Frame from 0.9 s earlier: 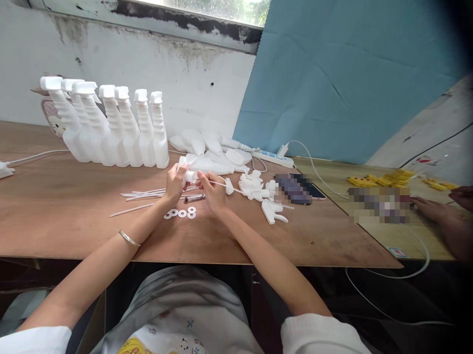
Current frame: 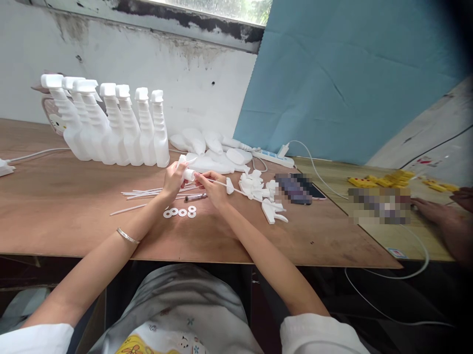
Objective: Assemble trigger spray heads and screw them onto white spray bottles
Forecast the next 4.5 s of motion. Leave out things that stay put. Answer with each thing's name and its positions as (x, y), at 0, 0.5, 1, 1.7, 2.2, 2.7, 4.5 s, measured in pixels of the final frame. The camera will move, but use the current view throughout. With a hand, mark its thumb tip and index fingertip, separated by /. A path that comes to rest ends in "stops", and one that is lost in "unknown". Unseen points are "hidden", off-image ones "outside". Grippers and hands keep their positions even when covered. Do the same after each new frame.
white trigger spray head: (186, 169) (181, 166) (180, 166) (177, 164) (178, 165) (182, 168) (175, 164)
thin white dip tube: (240, 192) (231, 199) (237, 208) (227, 210) (217, 191) (208, 181) (215, 186)
left hand: (188, 162)/(186, 170) (182, 158)/(182, 165) (181, 159)/(182, 166) (175, 158)/(179, 164) (178, 158)/(180, 165) (183, 159)/(183, 167) (174, 157)/(172, 162)
right hand: (195, 172)/(198, 180) (198, 172)/(197, 180) (188, 194)/(192, 186) (209, 204)/(211, 201) (204, 180)/(200, 179) (197, 177)/(197, 178) (193, 180)/(195, 173)

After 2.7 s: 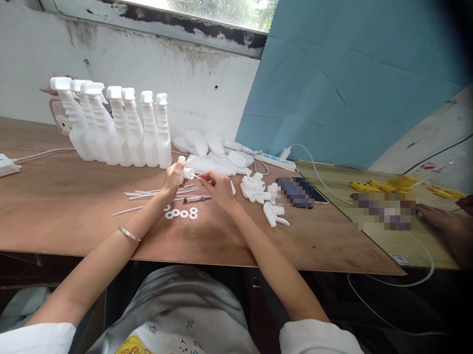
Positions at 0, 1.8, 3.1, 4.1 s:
white trigger spray head: (185, 169) (178, 165) (161, 167) (159, 165)
thin white dip tube: (211, 183) (217, 188) (193, 136) (185, 135)
white plastic spray bottle: (221, 160) (221, 160) (199, 148) (218, 116)
left hand: (186, 161)/(186, 169) (177, 158)/(175, 164) (157, 163)/(162, 166) (155, 163)/(160, 166)
right hand: (200, 178)/(199, 180) (195, 182)/(197, 174) (201, 158)/(208, 153) (227, 131)/(217, 139)

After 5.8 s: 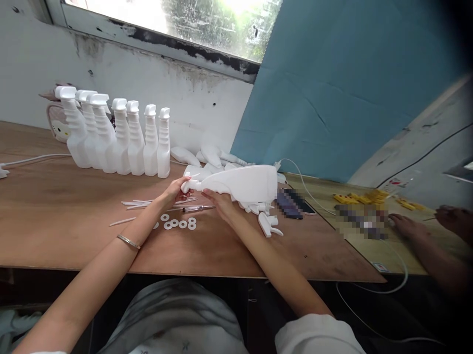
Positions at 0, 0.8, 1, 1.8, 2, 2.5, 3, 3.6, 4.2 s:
white plastic spray bottle: (242, 183) (244, 192) stops
left hand: (190, 177)/(192, 183) (200, 186)/(199, 181) (197, 178)/(197, 182) (199, 181)/(199, 186) (201, 183)/(199, 186) (201, 188)/(200, 185) stops

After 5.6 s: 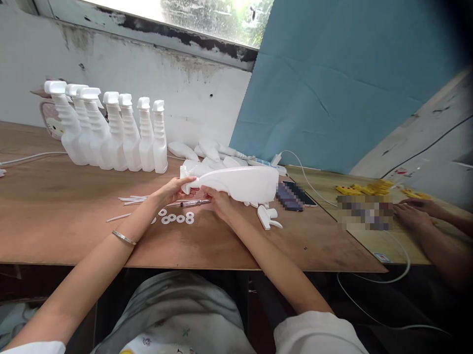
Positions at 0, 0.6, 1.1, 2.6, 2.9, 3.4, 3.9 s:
white trigger spray head: (185, 178) (183, 179) (184, 179) (190, 175) (183, 189) (125, 121) (124, 109)
white plastic spray bottle: (242, 183) (240, 180) (240, 181) (236, 177) (224, 173) (194, 160) (184, 169)
left hand: (197, 179)/(197, 182) (198, 181)/(197, 182) (200, 185)/(190, 183) (206, 200)/(206, 170) (211, 192)/(207, 163) (150, 122)/(156, 127) (154, 119)/(153, 118)
right hand: (203, 186)/(207, 190) (204, 185)/(208, 189) (205, 184)/(215, 194) (213, 180)/(213, 185) (207, 185)/(204, 184) (205, 188)/(197, 186) (205, 185)/(195, 184)

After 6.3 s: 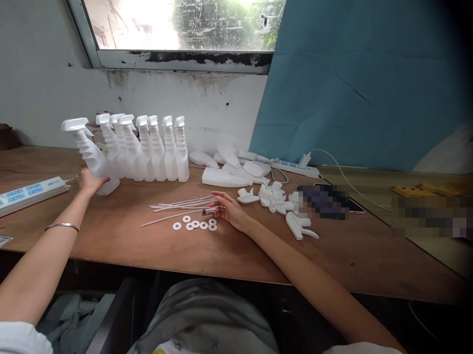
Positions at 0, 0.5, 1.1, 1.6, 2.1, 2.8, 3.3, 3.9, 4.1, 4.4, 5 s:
white trigger spray head: (248, 197) (248, 197) (248, 197) (243, 195) (236, 194) (209, 212) (211, 213) (210, 211) stops
white ring washer: (186, 219) (186, 219) (186, 219) (186, 219) (188, 217) (203, 207) (205, 210) (207, 209) hidden hidden hidden
left hand: (120, 176)/(92, 173) (115, 175)/(90, 170) (122, 181)/(109, 173) (188, 218)/(193, 215) (188, 221)/(188, 216) (208, 208)/(207, 209) (210, 212)/(207, 211) (209, 215)/(208, 208) (209, 215)/(206, 211) (208, 215)/(206, 210) (209, 216)/(204, 215)
right hand: (217, 198)/(213, 194) (217, 198)/(213, 196) (230, 194)/(227, 191) (236, 201)/(236, 198) (237, 199)/(233, 190) (205, 222)/(206, 204) (205, 221)/(206, 203) (206, 215)/(211, 210) (207, 215)/(211, 214) stops

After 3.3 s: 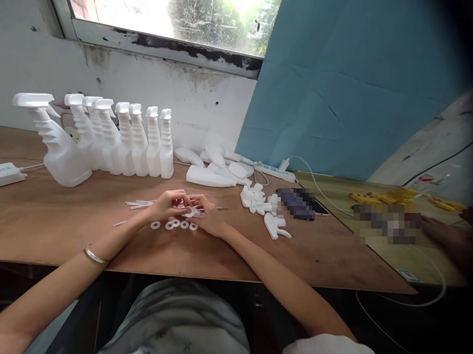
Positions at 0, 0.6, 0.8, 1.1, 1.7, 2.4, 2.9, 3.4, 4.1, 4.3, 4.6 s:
thin white dip tube: (120, 222) (120, 222) (120, 222) (120, 222) (120, 222) (120, 222) (120, 222) (120, 222) (120, 222) (134, 219) (151, 214)
left hand: (192, 210)/(188, 209) (190, 214)/(190, 206) (190, 214)/(187, 209) (190, 213)/(187, 209) (190, 214)/(186, 213) (190, 215)/(185, 214) (190, 216)/(187, 210) (190, 216)/(187, 212) (191, 215)/(190, 211) (183, 197)/(182, 196) (170, 207)/(157, 209)
right hand: (186, 219)/(188, 201) (188, 214)/(192, 209) (188, 214)/(192, 213) (189, 215)/(193, 212) (187, 215)/(192, 215) (186, 217)/(192, 214) (188, 218)/(191, 204) (189, 218)/(190, 204) (188, 218)/(190, 203) stops

